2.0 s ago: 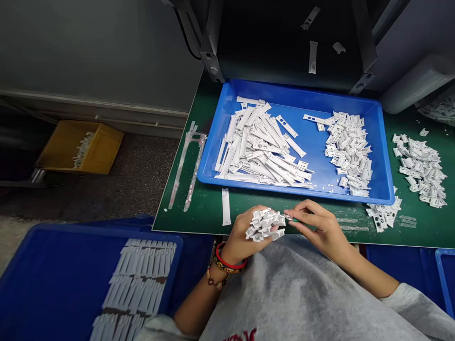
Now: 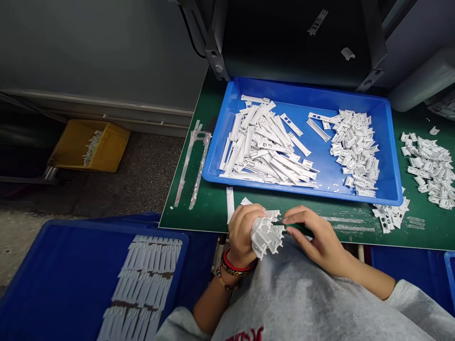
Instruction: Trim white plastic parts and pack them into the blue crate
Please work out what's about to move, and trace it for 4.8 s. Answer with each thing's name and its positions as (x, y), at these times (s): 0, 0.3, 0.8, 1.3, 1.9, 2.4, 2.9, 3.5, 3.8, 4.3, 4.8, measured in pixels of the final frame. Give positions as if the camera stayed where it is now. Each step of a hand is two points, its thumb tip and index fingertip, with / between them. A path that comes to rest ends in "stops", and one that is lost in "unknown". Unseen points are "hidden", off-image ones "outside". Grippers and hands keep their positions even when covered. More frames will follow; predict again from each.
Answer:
bundle of white plastic parts: (267, 235) (267, 238) (265, 238) (269, 242) (266, 230) (265, 232) (269, 236) (251, 217) (230, 213) (209, 213) (214, 209)
green-handled trimming knife: (293, 224) (291, 221) (290, 220) (304, 210) (300, 218) (299, 223) (297, 228) (312, 215) (312, 207) (285, 214) (289, 207)
white plastic strip part: (247, 203) (247, 203) (247, 203) (247, 203) (247, 203) (247, 203) (247, 203) (247, 203) (247, 203) (247, 203) (238, 212)
white plastic strip part: hidden hidden hidden hidden (281, 222) (284, 239) (291, 251) (282, 223) (286, 202) (266, 203) (246, 201)
left hand: (269, 226)/(266, 219) (267, 225)/(267, 222) (268, 224)/(268, 223) (273, 229)/(271, 228) (275, 226)/(276, 223) (284, 250)/(280, 236) (291, 255)/(285, 247) (267, 220)/(263, 217) (243, 212)/(245, 200) (227, 208)/(219, 200) (227, 210)/(222, 202)
right hand: (290, 232)/(283, 228) (291, 230)/(281, 230) (295, 229)/(289, 227) (301, 214)/(293, 208) (291, 221)/(285, 217) (301, 232)/(282, 229) (296, 231)/(292, 228) (296, 218)/(296, 217) (299, 205)/(300, 203) (277, 219)/(279, 205) (261, 210)/(259, 205)

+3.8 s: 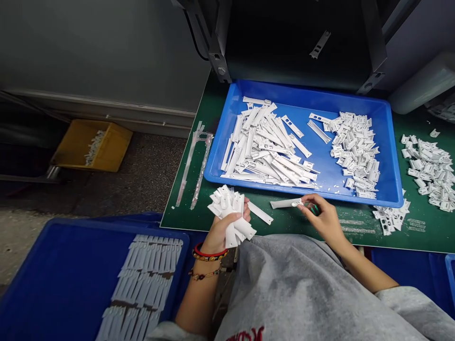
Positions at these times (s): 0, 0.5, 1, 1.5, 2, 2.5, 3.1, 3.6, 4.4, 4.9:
bundle of white plastic parts: (231, 213) (210, 213) (215, 209) (217, 206) (214, 209) (238, 226) (251, 234) (253, 242) (254, 230) (256, 227)
green-handled trimming knife: (313, 208) (286, 215) (289, 207) (290, 203) (291, 205) (293, 213) (299, 232) (293, 223) (299, 234) (299, 224)
white plastic strip part: (260, 213) (260, 213) (242, 211) (247, 218) (246, 213) hidden hidden (246, 207) stops
white plastic strip part: (287, 203) (266, 204) (247, 201) (246, 210) (244, 206) hidden hidden (239, 206) stops
white plastic strip part: hidden hidden hidden hidden hidden (256, 222) (272, 238) (276, 256) (277, 233) (279, 228)
left hand: (244, 212)/(246, 201) (228, 208)/(220, 200) (228, 210)/(223, 202) (229, 207)/(226, 200) (232, 208)/(226, 199) (259, 232)/(253, 221) (272, 250)/(269, 238) (273, 260)/(268, 248) (274, 240)/(271, 236) (276, 233)/(275, 227)
right hand: (299, 206)/(301, 204) (278, 220)/(280, 206) (261, 211)/(259, 205) (267, 210)/(256, 206) (262, 218)/(257, 211) (280, 220)/(270, 216) (293, 239)/(287, 239) (294, 232)/(291, 229) (287, 237)/(298, 248) (287, 228)/(286, 227)

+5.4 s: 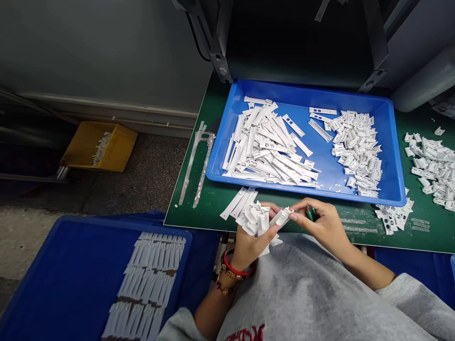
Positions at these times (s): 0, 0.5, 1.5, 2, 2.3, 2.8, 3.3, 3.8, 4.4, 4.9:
bundle of white plastic parts: (255, 223) (258, 215) (267, 239) (273, 239) (271, 232) (231, 214) (249, 223) stops
green-handled trimming knife: (310, 214) (308, 201) (297, 210) (298, 210) (298, 210) (280, 203) (293, 216) (290, 226) (300, 209) (295, 232)
white plastic strip part: (280, 219) (282, 217) (279, 211) (278, 210) (280, 208) (263, 203) stops
white plastic strip part: hidden hidden hidden hidden hidden hidden (269, 225) (273, 232) stops
left hand: (280, 222)/(276, 220) (276, 216)/(278, 210) (272, 225)/(273, 225) (271, 227)/(274, 224) (275, 227)/(274, 225) (247, 208)/(245, 206) (271, 224)/(269, 224) (272, 232)/(271, 231) (274, 236)/(271, 236) (275, 234)/(272, 232)
right hand: (288, 213)/(289, 216) (292, 200)/(289, 205) (288, 211)/(299, 221) (282, 210)/(291, 221) (285, 211)/(284, 205) (275, 208)/(274, 197) (292, 221)/(278, 217) (297, 230)/(277, 223) (300, 216)/(288, 212) (287, 235)/(293, 242)

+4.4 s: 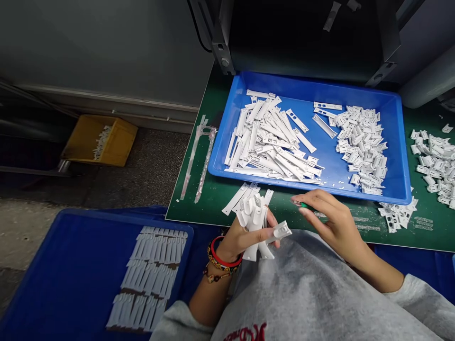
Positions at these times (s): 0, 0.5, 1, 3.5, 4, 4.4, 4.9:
bundle of white plastic parts: (253, 223) (254, 222) (256, 220) (169, 204) (203, 194) (228, 214) (248, 229)
green-handled trimming knife: (304, 206) (300, 228) (299, 229) hidden hidden hidden (281, 224)
white plastic strip part: (279, 233) (278, 230) (281, 229) (223, 201) stops
left hand: (278, 233)/(275, 233) (279, 230)/(275, 228) (280, 228)/(277, 229) (187, 190)/(178, 190) (216, 199)/(211, 194) (248, 220)/(243, 221) (270, 244)/(258, 228)
right hand: (304, 213)/(292, 208) (291, 231)/(297, 239) (293, 231)/(300, 239) unknown

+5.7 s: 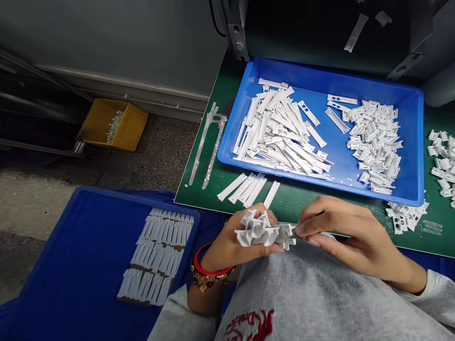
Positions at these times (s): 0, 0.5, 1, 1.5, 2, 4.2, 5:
bundle of white plastic parts: (260, 231) (259, 235) (265, 236) (268, 231) (268, 231) (225, 196) (245, 197)
green-handled trimming knife: (304, 237) (303, 240) (325, 212) (312, 234) (317, 231) hidden hidden
white plastic strip part: (285, 233) (284, 237) (290, 242) (293, 233) (294, 232) (288, 196) (270, 192)
left hand: (282, 250)/(269, 233) (281, 255)/(267, 238) (286, 258)/(273, 241) (289, 245)/(272, 234) (289, 244)/(271, 232) (244, 191)/(239, 197) (261, 197)/(256, 196)
right hand: (311, 239)/(297, 243) (310, 242)/(298, 248) (325, 219)/(307, 216) (305, 240)/(306, 245) (312, 235)/(304, 237) (302, 190)/(296, 189) (289, 198)/(284, 198)

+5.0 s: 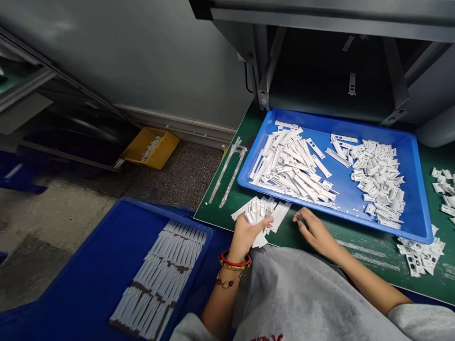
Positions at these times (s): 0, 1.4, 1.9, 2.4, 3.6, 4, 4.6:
bundle of white plastic parts: (259, 218) hidden hidden (277, 241) (268, 252) (271, 262) (268, 264)
green-handled trimming knife: hidden hidden hidden hidden (328, 239) (324, 244) (324, 227)

